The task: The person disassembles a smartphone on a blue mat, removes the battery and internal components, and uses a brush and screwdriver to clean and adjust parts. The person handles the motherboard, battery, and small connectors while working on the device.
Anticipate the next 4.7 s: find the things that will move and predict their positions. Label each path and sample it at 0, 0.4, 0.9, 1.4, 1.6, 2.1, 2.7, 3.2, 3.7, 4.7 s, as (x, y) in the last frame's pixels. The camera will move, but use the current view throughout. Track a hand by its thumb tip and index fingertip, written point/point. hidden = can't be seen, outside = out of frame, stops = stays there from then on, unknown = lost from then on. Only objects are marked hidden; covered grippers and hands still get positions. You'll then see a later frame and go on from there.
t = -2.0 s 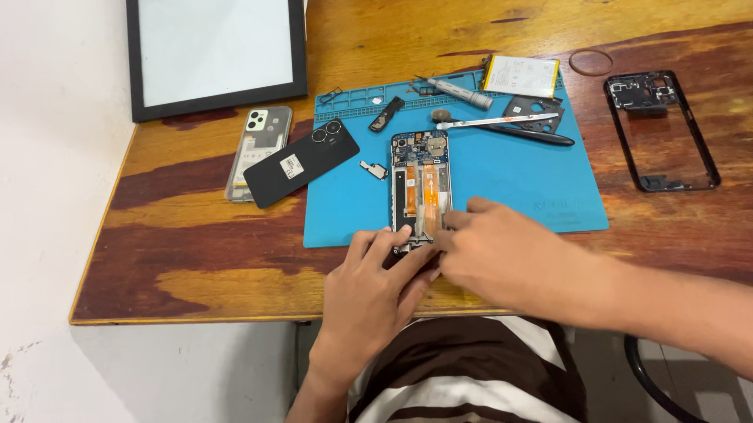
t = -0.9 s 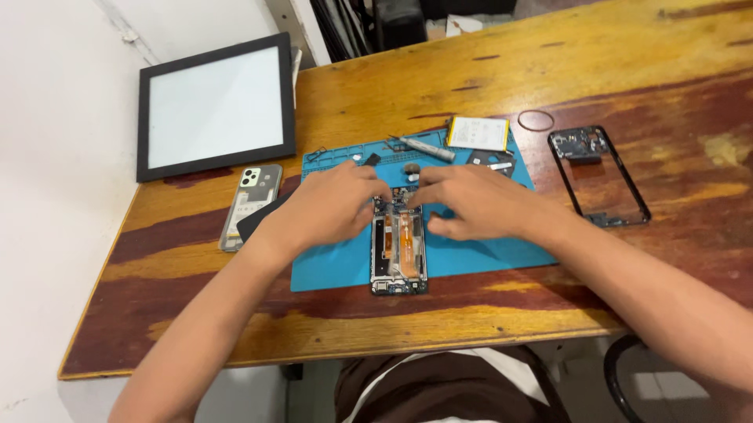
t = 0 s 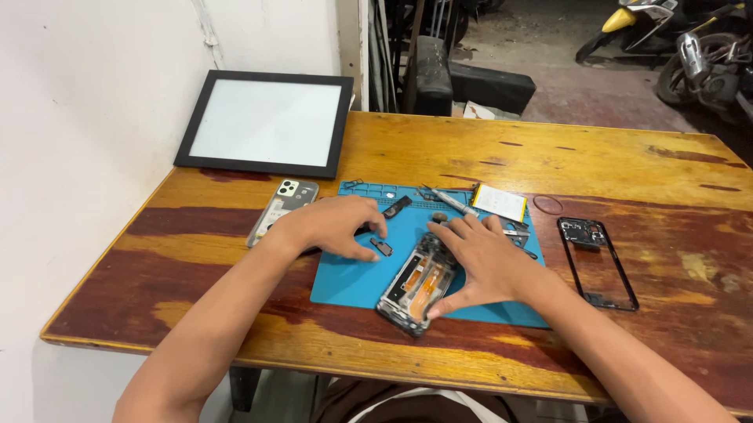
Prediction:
small silver and black speaker module: (381, 247) (380, 240) (384, 238) (380, 247) (381, 250) (383, 255) (381, 259) (381, 262) (382, 263) hidden
left hand: (371, 260)/(380, 238) (381, 250)/(370, 237) (384, 244)/(389, 231) (386, 241)/(384, 239) (385, 241)/(380, 240) (387, 245)/(382, 247) (384, 258)/(374, 255) (382, 264)/(372, 259) (383, 275)/(379, 255) (383, 277)/(379, 262)
right hand: (438, 325)/(436, 224) (444, 309)/(459, 247) (427, 263)/(426, 247) (430, 261)/(425, 253) (431, 261)/(426, 252) (429, 260)/(425, 251) (429, 261)/(425, 252) (429, 260)/(425, 251) (429, 260)/(425, 251) (423, 264)/(424, 251)

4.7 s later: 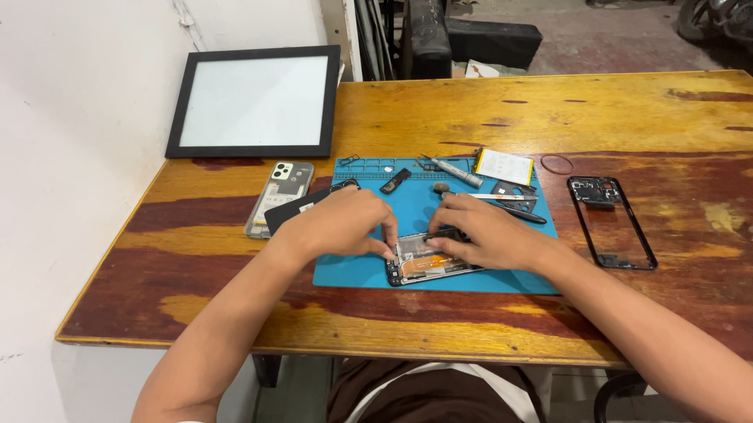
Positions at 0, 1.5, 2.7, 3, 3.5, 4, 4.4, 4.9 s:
opened smartphone chassis with orange flex cables: (438, 256) (445, 249) (446, 249) (448, 245) stops
black-handled cleaning brush: (491, 204) (491, 204) (488, 201) (487, 200) (483, 197) (477, 198) (462, 216) (461, 233)
left hand: (390, 261)/(386, 246) (385, 245)/(396, 237) (401, 250)/(392, 233) (404, 252)/(393, 231) (404, 237)/(397, 226) (406, 234)/(404, 220) stops
right hand: (432, 248)/(433, 234) (418, 278)/(404, 244) (429, 246)/(426, 224) (482, 193)/(483, 186) (492, 216)/(486, 203) (491, 213)/(477, 193) (479, 220)/(460, 216) (456, 241)/(439, 235)

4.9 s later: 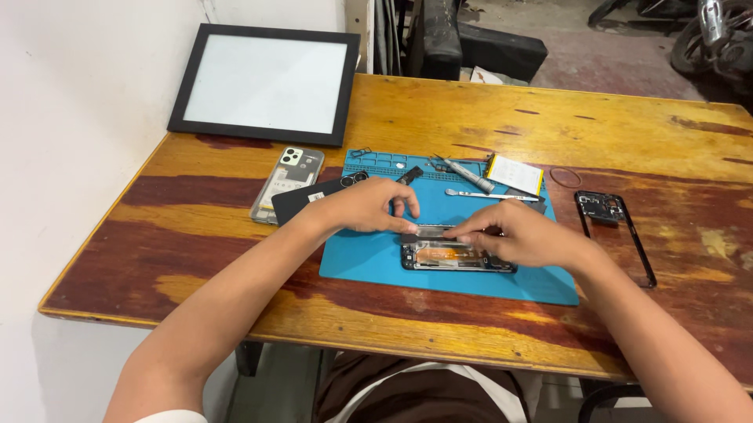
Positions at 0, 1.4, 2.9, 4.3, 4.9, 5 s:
black-handled cleaning brush: (473, 235) (466, 248) (462, 247) (457, 246) (458, 238) (461, 245)
right hand: (464, 243)/(446, 236) (469, 256)/(452, 247) (461, 255)/(438, 243) (459, 254)/(435, 244) (454, 248)/(432, 238) (452, 253)/(431, 243)

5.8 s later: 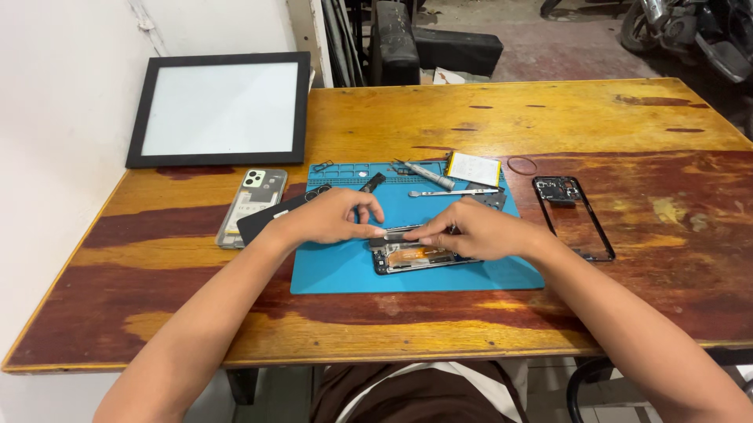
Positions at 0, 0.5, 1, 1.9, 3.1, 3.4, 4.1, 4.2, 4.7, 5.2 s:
black-handled cleaning brush: (425, 237) (431, 244) (424, 236) (476, 389) (467, 416) (498, 372) (427, 245) (428, 244) (420, 238) (423, 231)
right hand: (424, 245)/(403, 236) (434, 251)/(407, 244) (425, 244)/(404, 236) outside outside (500, 358)/(488, 361) (432, 242)/(463, 248) (434, 242)/(462, 247) (425, 236)/(453, 239) (429, 232)/(454, 236)

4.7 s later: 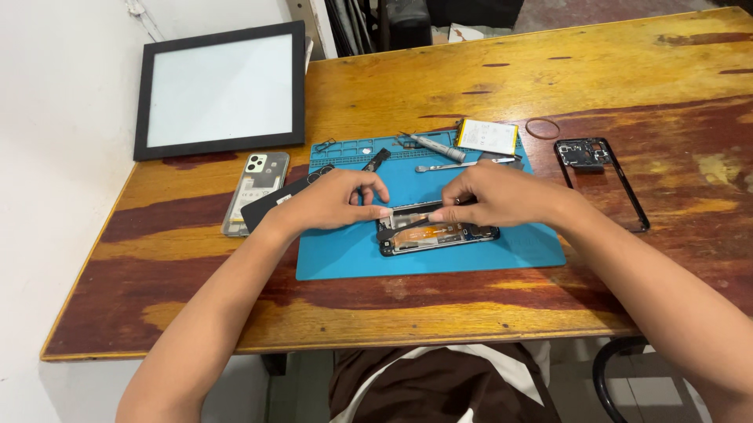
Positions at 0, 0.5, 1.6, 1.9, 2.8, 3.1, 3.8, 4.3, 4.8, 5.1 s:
black-handled cleaning brush: (432, 219) (434, 211) (433, 203) (446, 196) (425, 204) (423, 206) (424, 209) (425, 209) (426, 205) (436, 193)
left hand: (387, 219)/(384, 204) (386, 212)/(385, 204) (381, 203)/(385, 201) (370, 219)/(385, 203) (377, 192)/(384, 200) (384, 206)/(382, 204) (384, 205)/(383, 203) (383, 204)/(382, 203) (375, 197)/(382, 198) (382, 221)/(383, 200)
right hand: (437, 217)/(467, 218) (441, 212)/(469, 215) (435, 206)/(452, 206) (446, 200)/(464, 201) (424, 209)/(451, 213) (423, 214)/(455, 219) (423, 216)/(454, 220) (423, 215)/(454, 219) (426, 207)/(454, 211) (436, 199)/(461, 200)

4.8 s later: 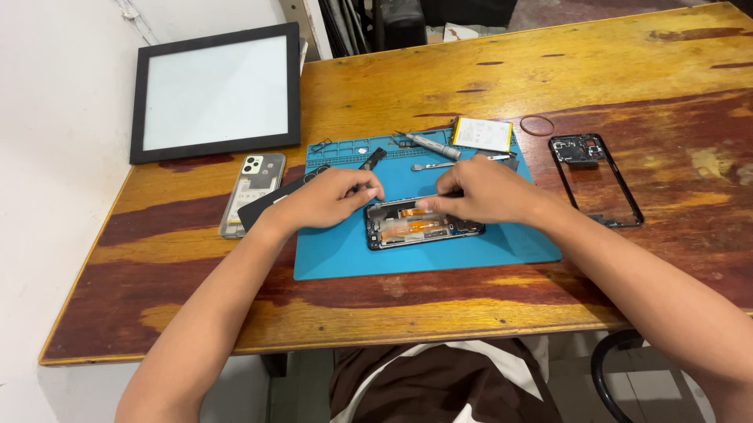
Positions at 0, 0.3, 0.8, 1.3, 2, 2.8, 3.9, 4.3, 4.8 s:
black-handled cleaning brush: (424, 203) (433, 191) (435, 186) (475, 165) (485, 170) (471, 174) (431, 182) (431, 185) (380, 204)
left hand: (373, 197)/(380, 198) (380, 220)/(381, 199) (384, 226)/(381, 197) (383, 226)/(395, 200) (382, 225)/(399, 201) (382, 226)/(396, 200) (382, 226)/(383, 196) stops
right hand: (424, 206)/(451, 209) (434, 198)/(459, 198) (434, 186)/(455, 192) (476, 164)/(502, 169) (492, 158)/(506, 158) (478, 163)/(486, 163) (433, 170)/(449, 173) (432, 186)/(460, 178) (401, 212)/(394, 204)

